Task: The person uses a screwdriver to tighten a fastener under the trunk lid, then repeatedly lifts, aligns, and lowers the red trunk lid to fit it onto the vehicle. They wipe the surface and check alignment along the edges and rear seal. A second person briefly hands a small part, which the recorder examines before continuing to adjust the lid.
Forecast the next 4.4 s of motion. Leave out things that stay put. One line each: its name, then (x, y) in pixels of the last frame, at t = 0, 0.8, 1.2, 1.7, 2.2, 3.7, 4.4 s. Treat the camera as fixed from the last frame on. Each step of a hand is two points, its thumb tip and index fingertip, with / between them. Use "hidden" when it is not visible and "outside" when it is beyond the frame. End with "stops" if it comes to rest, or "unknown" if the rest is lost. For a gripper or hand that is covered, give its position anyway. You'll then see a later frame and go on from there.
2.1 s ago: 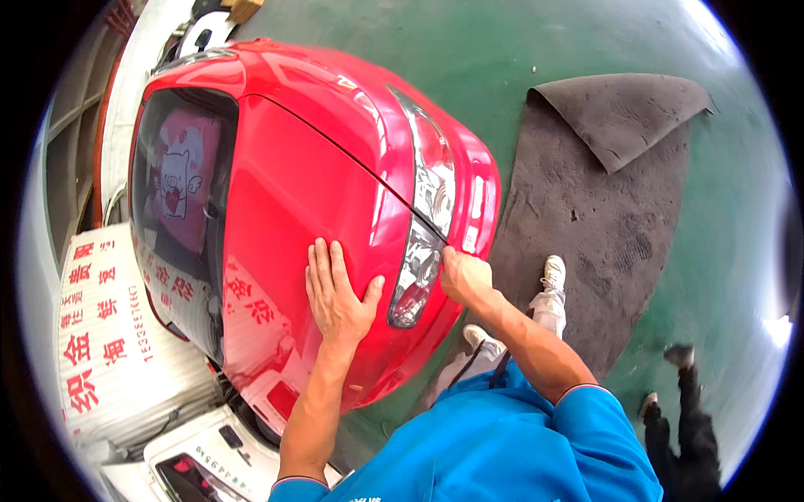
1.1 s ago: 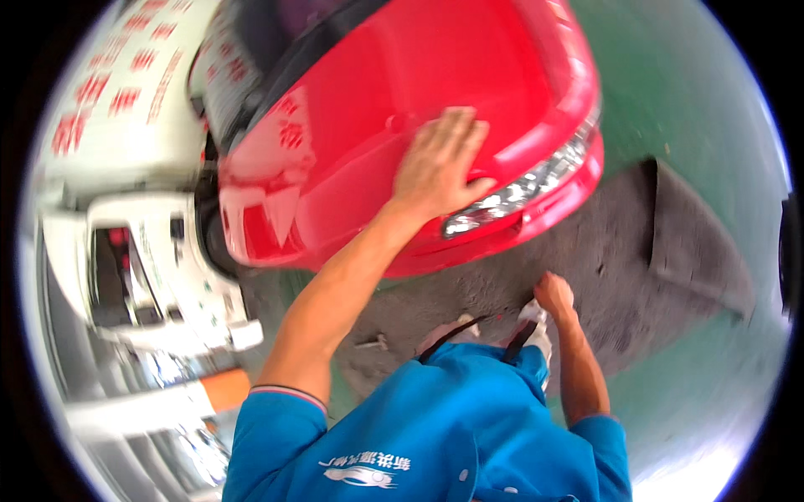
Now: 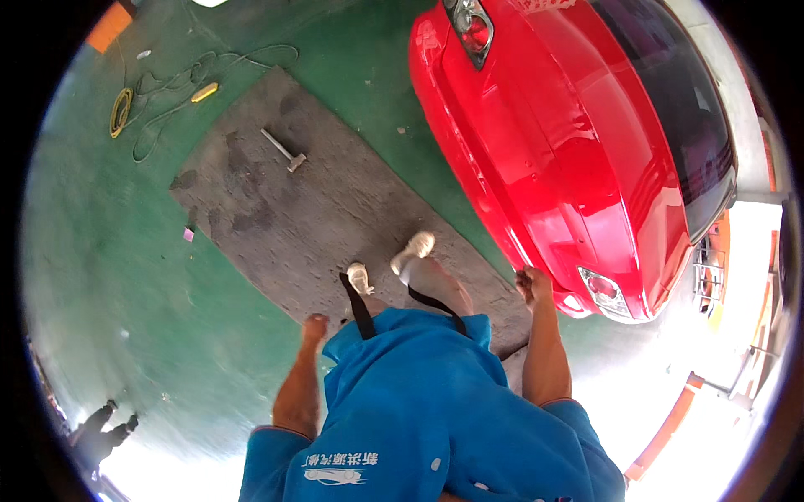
red car trunk lid: (559, 144) (559, 144) (559, 144) (541, 144) (553, 133) (637, 115) (622, 124)
left hand: (320, 316)/(320, 316) (310, 209)/(309, 212) (307, 189)/(306, 195) (253, 173)/(254, 174) (294, 108)/(296, 113) outside/(562, 8) outside/(558, 5)
right hand: (525, 266)/(522, 266) (529, 180)/(530, 173) (534, 180)/(536, 174) (553, 193)/(540, 178) (561, 188)/(545, 174) (662, 184)/(692, 187) (566, 57)/(609, 30)

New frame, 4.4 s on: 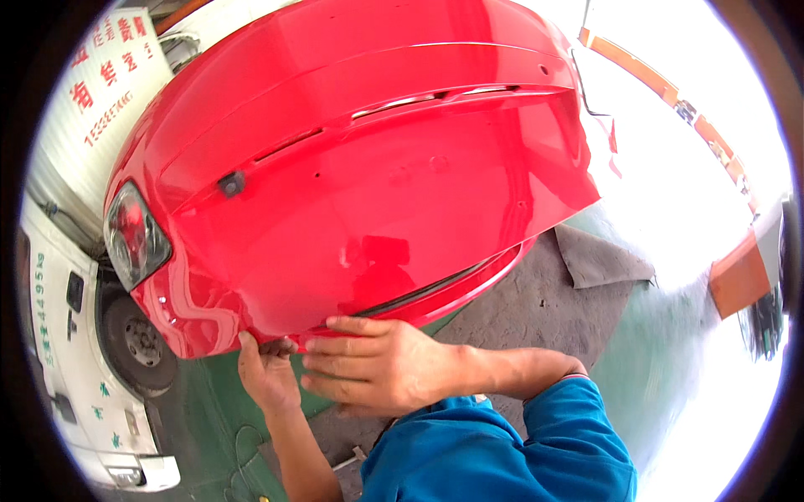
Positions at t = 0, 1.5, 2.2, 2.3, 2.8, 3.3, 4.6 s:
red car trunk lid: (358, 163) (329, 156) (335, 162) (336, 162) (331, 163) (326, 165) (355, 146)
left hand: (236, 335)/(263, 324) (238, 332)/(267, 329) (238, 335)/(266, 329) (238, 336)/(266, 330) (237, 334)/(264, 328) (236, 333)/(264, 326) (223, 329)/(247, 321)
right hand: (354, 407)/(315, 368) (493, 218)/(496, 203) (491, 217)/(494, 203) (490, 217)/(494, 203) (491, 216)/(495, 202) (492, 213)/(496, 199) (530, 195)/(541, 186)

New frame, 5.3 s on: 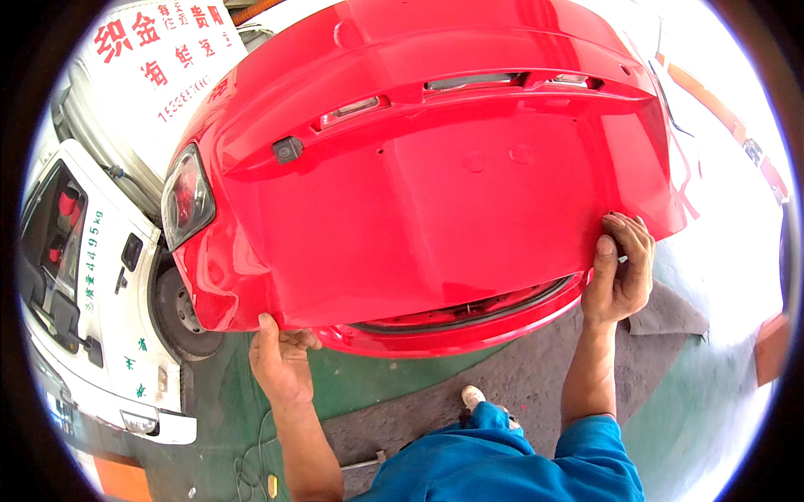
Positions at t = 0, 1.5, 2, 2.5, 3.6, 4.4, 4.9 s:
red car trunk lid: (421, 151) (446, 143) (445, 139) (432, 140) (350, 169) (354, 163) (360, 162)
right hand: (605, 235)/(615, 222) (612, 261)/(611, 236) (660, 282)/(650, 244) (646, 256)/(646, 229) (626, 242)/(626, 217) (623, 243)/(622, 214) (610, 247)/(611, 219)

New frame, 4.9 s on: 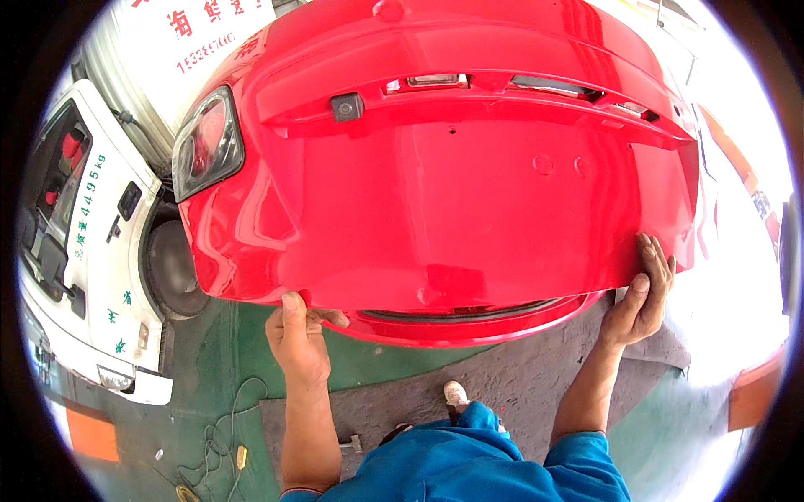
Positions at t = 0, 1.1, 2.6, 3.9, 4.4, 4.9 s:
red car trunk lid: (430, 141) (393, 195) (352, 218) (397, 225) (391, 236) (388, 234)
left hand: (281, 296)/(324, 289) (357, 476)/(356, 480) (362, 438)/(365, 444) (362, 446)/(361, 449) (388, 460)/(387, 460) (382, 468)/(380, 468)
right hand: (643, 272)/(646, 247) (653, 244)/(646, 215) (652, 256)/(642, 212) (498, 105)/(503, 90) (483, 166)/(495, 141) (479, 218)/(496, 197)

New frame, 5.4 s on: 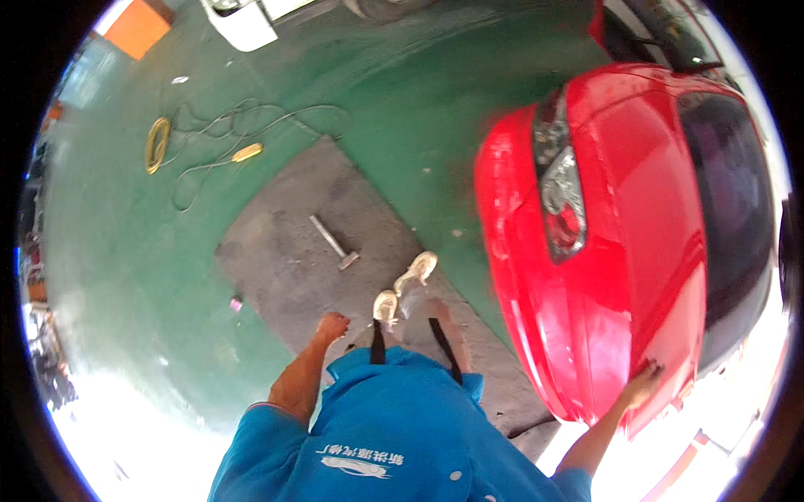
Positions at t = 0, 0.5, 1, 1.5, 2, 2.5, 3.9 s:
left hand: (345, 331)/(344, 326) (331, 256)/(332, 261) (294, 171)/(296, 172) (330, 109)/(328, 115) (339, 134)/(334, 138) (308, 128)/(306, 130) (580, 85)/(558, 81)
right hand: (656, 364)/(664, 367) (650, 388)/(652, 394) (531, 337)/(526, 340) (399, 262)/(398, 267) (322, 286)/(324, 293) (362, 282)/(366, 289) (337, 410)/(333, 407)

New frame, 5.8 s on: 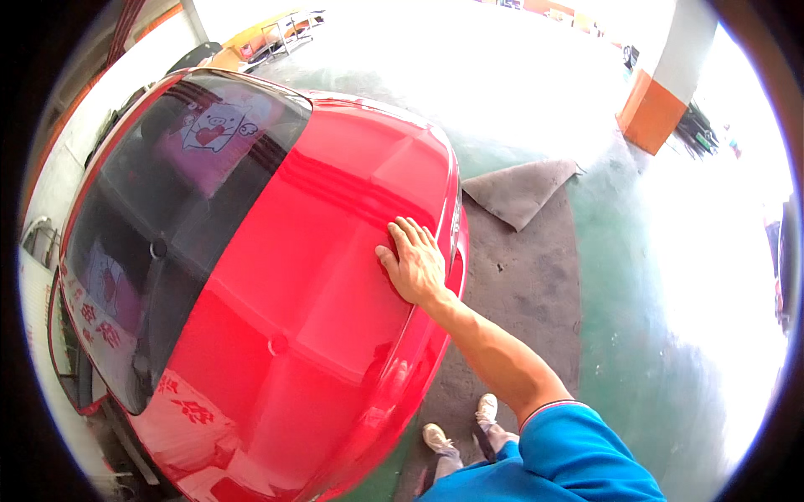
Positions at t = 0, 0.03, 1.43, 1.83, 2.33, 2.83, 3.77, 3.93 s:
left hand: (213, 485)/(221, 485) (211, 484)/(219, 485) (433, 267)/(412, 233) (438, 261)/(416, 230) (473, 263)/(464, 252) outside outside outside
right hand: (381, 250)/(395, 223) (381, 250)/(395, 223) (418, 179)/(414, 163) (421, 178)/(420, 165) (363, 289)/(342, 267) (331, 364)/(318, 342) outside outside

